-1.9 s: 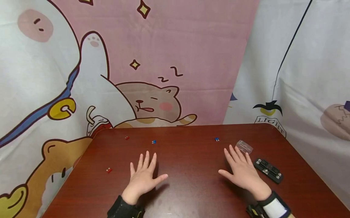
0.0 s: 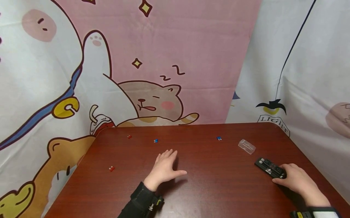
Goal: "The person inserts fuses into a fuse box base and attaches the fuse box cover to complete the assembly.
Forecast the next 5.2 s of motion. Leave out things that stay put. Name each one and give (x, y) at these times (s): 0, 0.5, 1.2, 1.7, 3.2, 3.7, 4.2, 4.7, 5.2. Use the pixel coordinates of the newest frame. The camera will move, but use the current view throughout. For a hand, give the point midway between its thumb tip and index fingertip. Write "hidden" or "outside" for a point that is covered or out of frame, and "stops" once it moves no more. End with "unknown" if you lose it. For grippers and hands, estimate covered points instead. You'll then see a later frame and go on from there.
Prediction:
black fuse box base: (271, 169) (271, 168) (248, 162) (227, 159) (194, 157) stops
left hand: (180, 163) (187, 164) (194, 163) (195, 163) (187, 161) (186, 163) stops
right hand: (279, 177) (279, 177) (255, 168) (232, 163) (199, 162) stops

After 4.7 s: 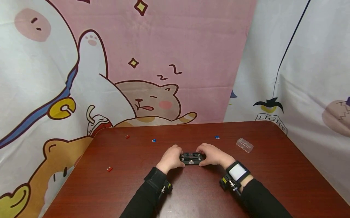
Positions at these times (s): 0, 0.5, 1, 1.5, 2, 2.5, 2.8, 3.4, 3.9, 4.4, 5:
small blue blade fuse: (217, 137) (217, 137) (217, 137) (217, 137) (216, 137) (216, 137) (217, 137) (217, 138) (217, 138) (217, 138) (211, 141)
right hand: (198, 162) (198, 161) (208, 147) (219, 136) (218, 136) (217, 137) (218, 138) (218, 138) (219, 138) (219, 138) (212, 140)

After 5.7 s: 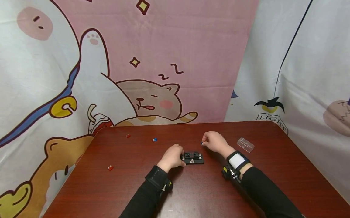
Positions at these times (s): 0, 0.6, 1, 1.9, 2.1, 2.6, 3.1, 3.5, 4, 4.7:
small blue blade fuse: (202, 144) (196, 148) (195, 151) stops
right hand: (203, 145) (196, 149) (196, 151) (195, 153) (195, 153) (195, 154) (195, 155) (195, 154) (197, 153) (199, 158)

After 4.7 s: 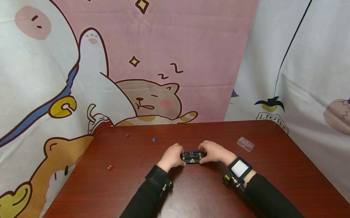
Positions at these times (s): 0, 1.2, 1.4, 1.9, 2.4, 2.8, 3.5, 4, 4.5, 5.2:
left hand: (184, 162) (184, 162) (184, 162) (182, 156) (163, 142) (155, 135) stops

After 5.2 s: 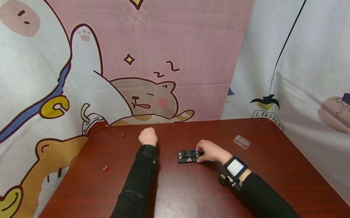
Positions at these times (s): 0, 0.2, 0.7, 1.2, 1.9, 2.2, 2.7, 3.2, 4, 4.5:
small blue blade fuse: hidden hidden hidden hidden hidden hidden (160, 135) (171, 138) (190, 149) (194, 151)
left hand: (151, 136) (151, 136) (153, 136) (153, 137) (153, 135) (151, 135) (158, 136) (169, 138) (189, 149) (194, 152)

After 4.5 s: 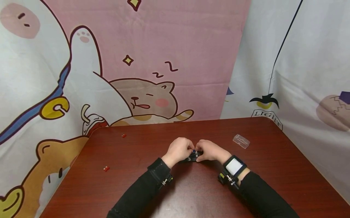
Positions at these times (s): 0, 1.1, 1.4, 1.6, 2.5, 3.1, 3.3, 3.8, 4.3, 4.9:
left hand: (193, 151) (193, 152) (193, 152) (193, 153) (192, 154) (192, 154) (192, 154) (185, 154) (165, 161) (136, 163)

